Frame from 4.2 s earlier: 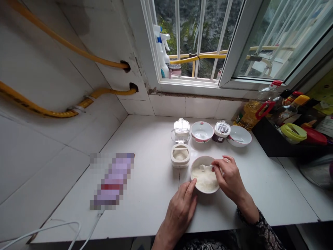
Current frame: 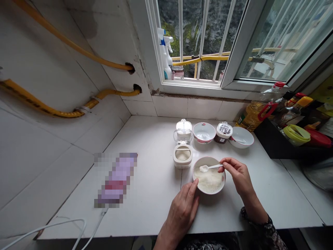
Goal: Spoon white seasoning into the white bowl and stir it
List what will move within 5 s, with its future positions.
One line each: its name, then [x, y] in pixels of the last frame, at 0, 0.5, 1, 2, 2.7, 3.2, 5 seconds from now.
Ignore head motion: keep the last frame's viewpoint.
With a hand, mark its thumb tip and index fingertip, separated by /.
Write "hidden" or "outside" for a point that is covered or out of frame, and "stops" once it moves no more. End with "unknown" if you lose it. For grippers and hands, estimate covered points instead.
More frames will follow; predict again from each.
small white plastic spoon: [210, 167] [196, 151] [208, 160] [210, 167] [190, 154] [204, 156] [195, 152]
left hand: [195, 195]/[198, 179] [194, 195]/[198, 179] [194, 195]/[198, 178] [194, 195]/[198, 178] [195, 195]/[198, 178] [194, 195]/[198, 179] [180, 189]/[180, 172]
right hand: [222, 162]/[220, 163] [208, 154]/[203, 154] [220, 160]/[216, 160] [222, 162]/[219, 164] [203, 159]/[195, 159] [219, 160]/[214, 159] [209, 157]/[202, 157]

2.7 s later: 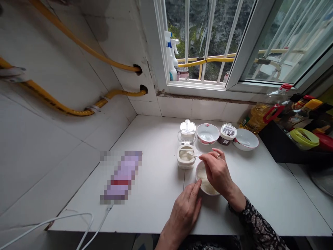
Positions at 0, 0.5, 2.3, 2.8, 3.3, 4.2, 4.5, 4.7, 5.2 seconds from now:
small white plastic spoon: [194, 155] [208, 157] [199, 152] [205, 157] [208, 158] [221, 177] stops
left hand: [197, 195]/[202, 179] [197, 196]/[202, 180] [183, 189]/[183, 172] unknown
right hand: [207, 160]/[199, 160] [223, 162]/[218, 160] [213, 158]/[206, 158] [220, 158]/[215, 155] [223, 155]/[219, 153] [230, 178]/[223, 177] [231, 177]/[223, 176] [230, 176]/[224, 175] [233, 173]/[229, 174]

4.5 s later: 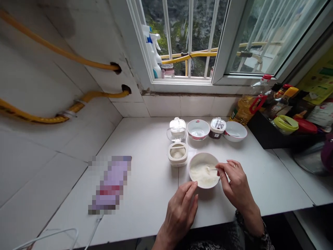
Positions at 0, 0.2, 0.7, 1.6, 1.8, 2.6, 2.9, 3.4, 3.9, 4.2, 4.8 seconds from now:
small white plastic spoon: [212, 169] [212, 167] [213, 167] [213, 167] [212, 167] [194, 150] [208, 161] [203, 162] [205, 161] [204, 159] [188, 148]
right hand: [222, 168]/[215, 168] [222, 167]/[216, 167] [225, 163]/[221, 165] [226, 165]/[221, 163] [226, 166]/[222, 164] [207, 149]/[203, 149] [216, 152]/[213, 152] [210, 153]/[207, 155] [213, 152]/[210, 152] [213, 151]/[211, 151] [196, 146]/[194, 146]

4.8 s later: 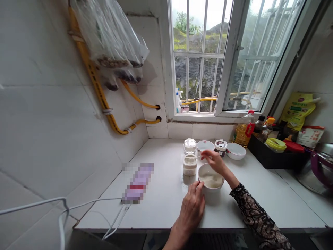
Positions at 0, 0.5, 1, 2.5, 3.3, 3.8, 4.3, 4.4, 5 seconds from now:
small white plastic spoon: [197, 156] [210, 164] [206, 170] [207, 169] [199, 154] [210, 160] [207, 170] [208, 168] [208, 161]
left hand: [198, 196]/[205, 182] [198, 196]/[205, 182] [199, 195]/[205, 183] [197, 188]/[202, 179] stops
right hand: [203, 154]/[202, 156] [214, 155]/[211, 157] [210, 161]/[207, 163] [210, 161]/[207, 162] [207, 153]/[206, 153] [215, 155]/[212, 157] [212, 162]/[209, 164] [213, 161]/[210, 163] [214, 155]/[213, 157]

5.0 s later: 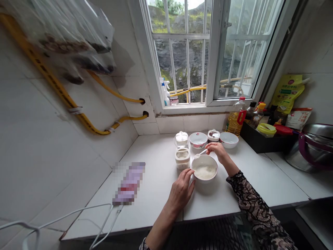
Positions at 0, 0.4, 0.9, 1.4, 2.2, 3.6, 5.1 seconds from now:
small white plastic spoon: [201, 153] [190, 149] [201, 154] [202, 161] [202, 162] [199, 153] [190, 147]
right hand: [207, 146]/[205, 149] [196, 149]/[193, 150] [207, 147]/[204, 149] [207, 153]/[203, 157] [206, 154]/[203, 157] [206, 147]/[203, 149] [198, 147]/[197, 147]

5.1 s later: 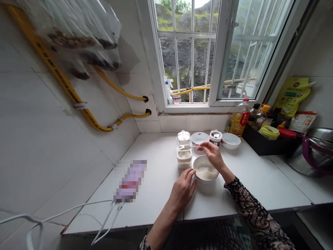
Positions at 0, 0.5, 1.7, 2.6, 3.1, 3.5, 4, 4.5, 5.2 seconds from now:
small white plastic spoon: [193, 147] [200, 150] [204, 157] [190, 154] [208, 160] [202, 164] [202, 163] [201, 162] [195, 146]
right hand: [201, 147]/[199, 147] [207, 147]/[204, 148] [211, 150]/[208, 151] [197, 152]/[194, 154] [211, 151]/[209, 155] [206, 156]/[203, 159] [206, 155]/[204, 158] [207, 154]/[204, 156] [203, 145]/[201, 146]

